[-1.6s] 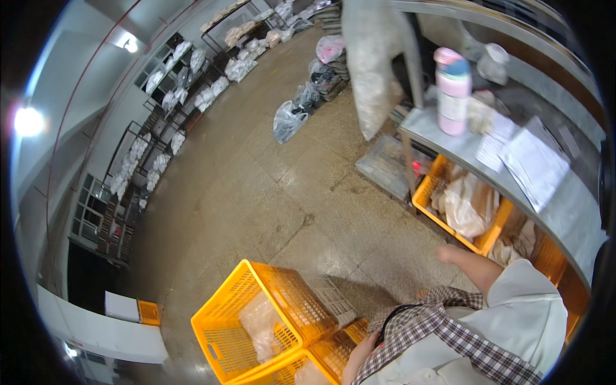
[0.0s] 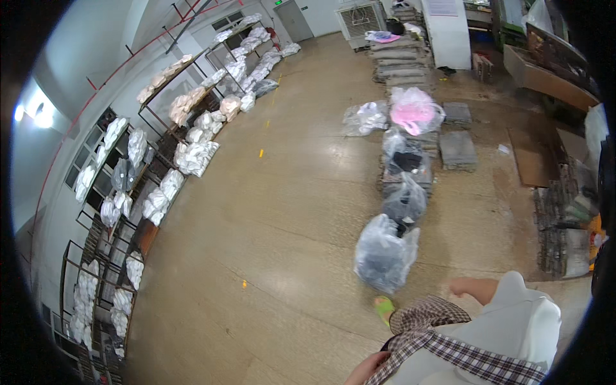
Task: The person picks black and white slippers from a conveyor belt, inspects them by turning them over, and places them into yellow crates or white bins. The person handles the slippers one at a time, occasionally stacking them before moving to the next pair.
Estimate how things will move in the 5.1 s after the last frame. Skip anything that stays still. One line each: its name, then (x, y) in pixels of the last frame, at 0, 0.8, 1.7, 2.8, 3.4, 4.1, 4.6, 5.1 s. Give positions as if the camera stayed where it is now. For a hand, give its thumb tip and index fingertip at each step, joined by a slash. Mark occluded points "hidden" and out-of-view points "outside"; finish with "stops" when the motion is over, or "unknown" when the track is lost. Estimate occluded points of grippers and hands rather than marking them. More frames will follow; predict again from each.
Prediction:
left hand: (387, 361)/(384, 355) (258, 206)/(263, 210) (263, 132)/(263, 133) (290, 83)/(290, 84) (301, 64)/(301, 65) (305, 51)/(306, 52) (309, 46)/(308, 47) (315, 37)/(315, 38)
right hand: (453, 296)/(453, 294) (306, 196)/(308, 197) (302, 114)/(304, 116) (325, 65)/(327, 66) (334, 67)/(335, 68) (329, 50)/(330, 52) (332, 39)/(334, 40) (338, 37)/(339, 38)

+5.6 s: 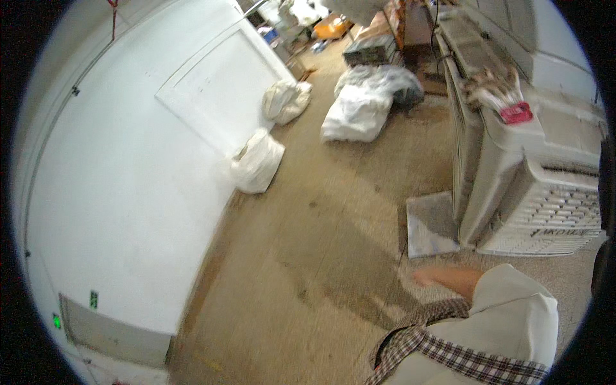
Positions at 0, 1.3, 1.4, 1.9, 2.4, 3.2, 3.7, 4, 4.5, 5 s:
left hand: (361, 377)/(356, 376) (257, 174)/(258, 176) (255, 166)/(256, 167) (261, 124)/(261, 125) (274, 99)/(274, 101) (295, 65)/(296, 67) (310, 46)/(311, 47) (318, 39)/(318, 40) (324, 34)/(324, 35) (338, 16)/(338, 16)
right hand: (415, 284)/(414, 278) (296, 136)/(300, 137) (297, 134)/(301, 135) (312, 121)/(315, 124) (308, 80)/(311, 82) (328, 50)/(329, 51) (336, 44)/(337, 45) (343, 38)/(344, 40) (349, 27)/(351, 28) (357, 25)/(359, 26)

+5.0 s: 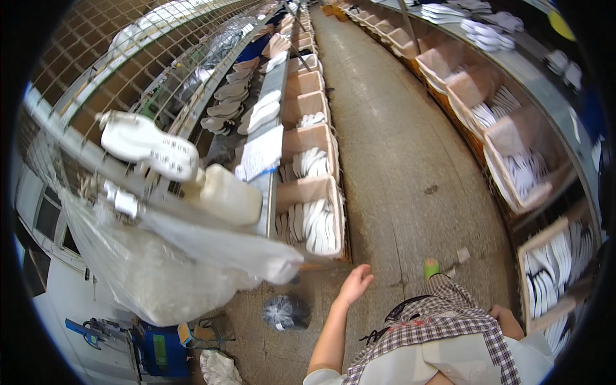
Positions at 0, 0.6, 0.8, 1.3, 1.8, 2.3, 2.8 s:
left hand: (372, 277)/(367, 268) (298, 140)/(285, 130) (292, 146)/(278, 135) (281, 141)/(265, 135) (234, 118)/(223, 121) (216, 136)/(217, 148) (216, 147)/(218, 149)
right hand: (487, 316)/(489, 312) (430, 160)/(431, 159) (428, 161)/(428, 162) (402, 109)/(402, 111) (419, 124)/(421, 125) (389, 121)/(390, 124) (378, 119)/(379, 121)

